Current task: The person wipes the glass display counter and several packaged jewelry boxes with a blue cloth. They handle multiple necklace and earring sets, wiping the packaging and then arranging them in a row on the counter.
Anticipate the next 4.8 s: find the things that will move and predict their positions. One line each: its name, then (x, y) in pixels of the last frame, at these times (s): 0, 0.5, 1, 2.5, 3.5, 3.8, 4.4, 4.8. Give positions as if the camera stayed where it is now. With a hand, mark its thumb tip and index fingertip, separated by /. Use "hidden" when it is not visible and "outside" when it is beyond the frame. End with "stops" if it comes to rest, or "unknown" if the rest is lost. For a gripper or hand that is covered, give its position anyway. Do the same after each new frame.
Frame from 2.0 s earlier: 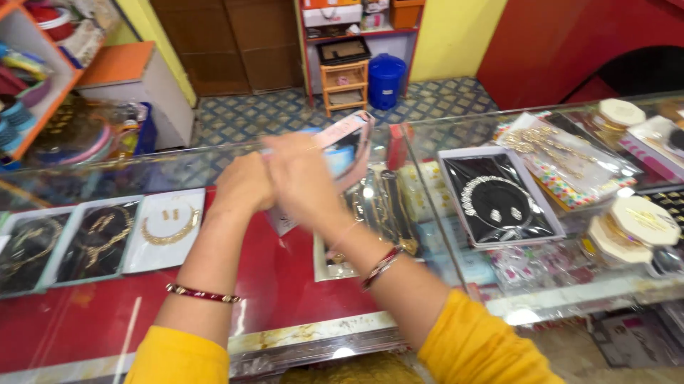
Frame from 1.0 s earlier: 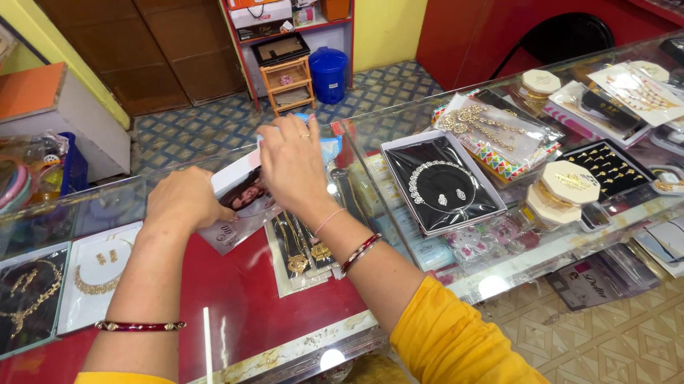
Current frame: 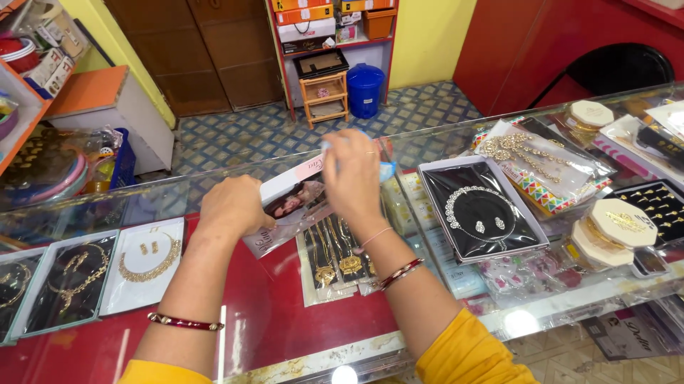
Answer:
blue cleaning cloth: (383, 169) (352, 187) (294, 188) (370, 163) (298, 203) (339, 174) (350, 174) (370, 162)
pink box with silver beaded necklace set: (308, 197) (307, 201) (303, 203) (297, 200) (328, 208) (308, 222) (308, 222) (315, 226)
left hand: (270, 229)/(257, 203) (269, 229)/(262, 203) (283, 216)/(284, 204) (282, 218)/(284, 189) (288, 230)/(294, 216) (284, 257)/(283, 236) (288, 252)/(281, 224) (295, 251)/(297, 222)
right hand: (328, 151)/(326, 139) (370, 149)/(352, 164) (243, 186)/(258, 181) (293, 153)/(293, 148) (243, 212)/(259, 206) (320, 172)/(330, 170) (334, 169)/(342, 167) (361, 150)/(365, 157)

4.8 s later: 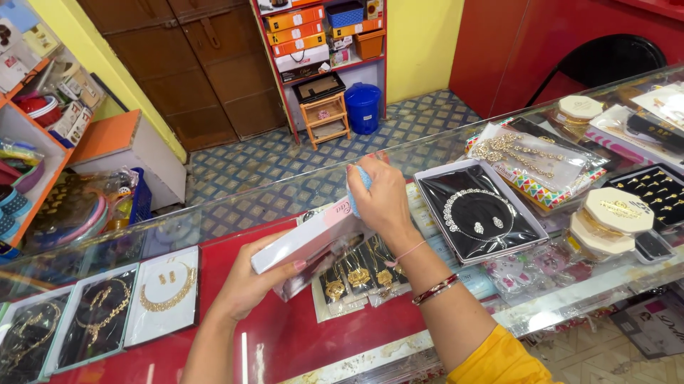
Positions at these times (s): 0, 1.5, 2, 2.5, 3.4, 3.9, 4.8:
blue cleaning cloth: (361, 178) (307, 223) (279, 235) (324, 223) (327, 216) (278, 229) (354, 214)
pink box with silver beaded necklace set: (315, 243) (294, 249) (289, 251) (289, 247) (282, 254) (291, 250) (293, 246)
left hand: (298, 268)/(298, 241) (269, 288)/(266, 255) (248, 278)/(257, 251) (263, 281)/(266, 252) (259, 293)/(265, 250) (266, 289)/(271, 259) (269, 289)/(271, 265)
right hand: (352, 168)/(356, 174) (277, 245)/(267, 223) (256, 261)/(241, 239) (303, 250)/(296, 224) (287, 227)/(282, 205) (252, 249)/(243, 234) (317, 207)/(324, 190)

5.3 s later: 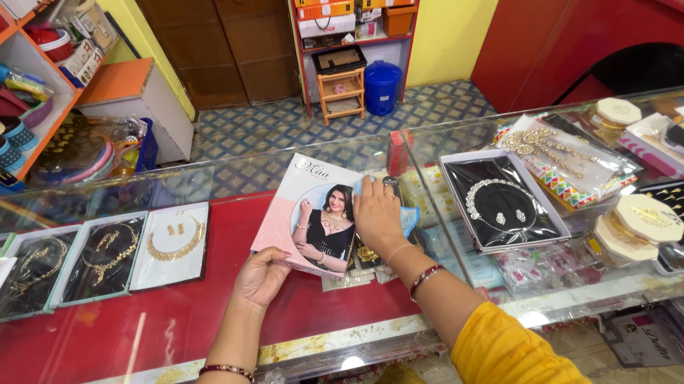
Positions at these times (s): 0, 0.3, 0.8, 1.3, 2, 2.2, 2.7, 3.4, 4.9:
blue cleaning cloth: (404, 218) (387, 211) (380, 188) (360, 191) (314, 213) (315, 228) (330, 233) (357, 189) (370, 241)
pink box with silver beaded necklace set: (312, 213) (307, 189) (331, 228) (341, 221) (336, 215) (333, 213) (336, 214) (335, 219) (329, 215)
left hand: (284, 254)/(287, 229) (293, 249)/(297, 204) (352, 262)/(342, 224) (298, 240)/(295, 210) (284, 231)/(284, 206) (282, 232)/(282, 208) (288, 233)/(290, 208) (290, 238)/(297, 216) (282, 234)/(286, 210)
right hand: (357, 199)/(366, 182) (385, 190)/(386, 185) (382, 169)/(387, 154) (330, 206)/(349, 175) (307, 243)/(298, 215) (315, 255)/(293, 243) (335, 260)/(318, 245) (333, 197)/(342, 172) (348, 251)/(334, 252)

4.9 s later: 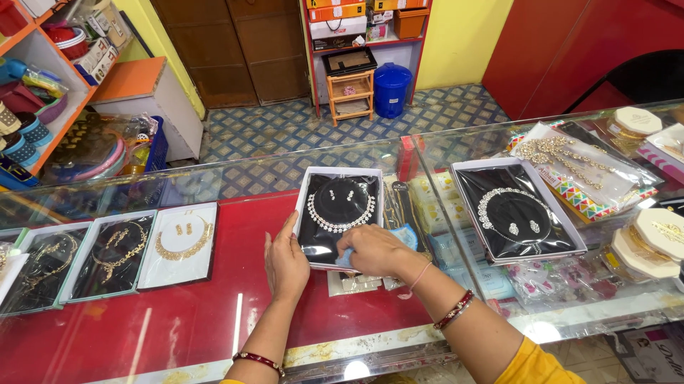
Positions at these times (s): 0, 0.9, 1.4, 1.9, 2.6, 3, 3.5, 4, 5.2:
blue cleaning cloth: (379, 245) (324, 213) (344, 188) (367, 194) (382, 259) (350, 246) (481, 180) (521, 220) (521, 220)
pink box with silver beaded necklace set: (339, 218) (338, 217) (336, 219) (341, 221) (338, 217) (339, 219) (336, 213) (350, 206) (280, 383)
left hand: (291, 235)/(295, 211) (288, 235)/(287, 211) (285, 244)/(303, 223) (289, 240)/(297, 218) (286, 238)/(294, 216) (286, 238)/(294, 215) (298, 228)/(287, 210) (316, 226)/(295, 214) outside
right hand: (357, 255)/(343, 255) (315, 242)/(306, 222) (321, 195)/(325, 176) (348, 205)/(364, 183) (333, 256)/(347, 254) (341, 246)/(354, 248) (471, 176)/(485, 170) (405, 210)/(415, 200) outside/(345, 353)

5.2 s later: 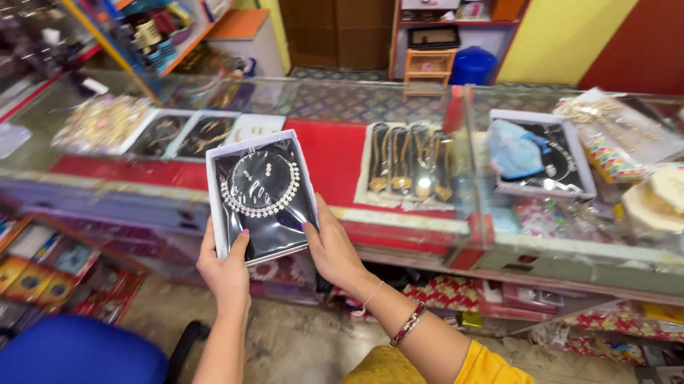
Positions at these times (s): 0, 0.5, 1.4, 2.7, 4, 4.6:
pink box with silver beaded necklace set: (263, 197) (133, 285) (235, 265) (272, 132) (263, 131) (263, 132)
left hand: (247, 233)/(219, 212) (137, 336)/(87, 322) (225, 306)/(197, 290) (254, 158)/(249, 149) (250, 159)/(240, 155) (241, 154)/(232, 157)
right hand: (306, 224)/(315, 190) (189, 314)/(193, 273) (273, 280)/(273, 255) (271, 159)/(295, 140) (270, 155)/(281, 136) (273, 158)/(285, 138)

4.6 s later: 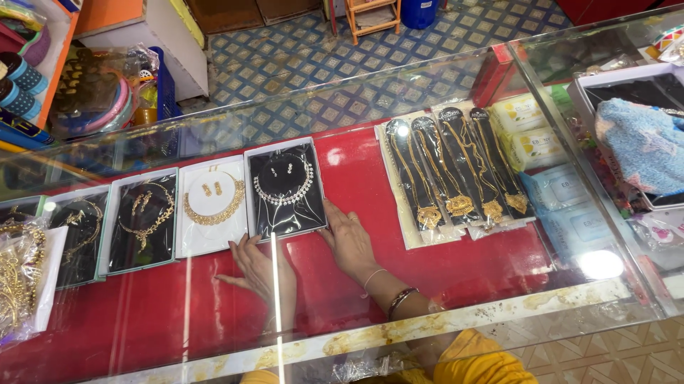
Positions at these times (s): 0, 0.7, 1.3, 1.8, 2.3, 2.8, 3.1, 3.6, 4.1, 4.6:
blue cleaning cloth: (643, 144) (643, 144) (643, 144) (643, 144) (643, 144) (643, 144) (643, 144) (642, 124) (589, 165) (559, 159)
box with silver necklace and teardrop earrings: (641, 137) (641, 137) (641, 137) (641, 137) (641, 137) (641, 137) (641, 137) (645, 137) (530, 170) (474, 185)
left hand: (273, 235)/(259, 239) (282, 255)/(257, 237) (319, 269)/(302, 249) (327, 330)/(318, 319) outside outside/(486, 379) (642, 272)/(628, 235) outside/(657, 178) (498, 170)/(484, 137) (450, 189)/(429, 157)
right hand: (320, 231)/(327, 197) (325, 237)/(333, 198) (342, 287)/(324, 247) (350, 358)/(333, 335) outside outside outside outside (626, 183)/(637, 142) (561, 194)/(553, 158)

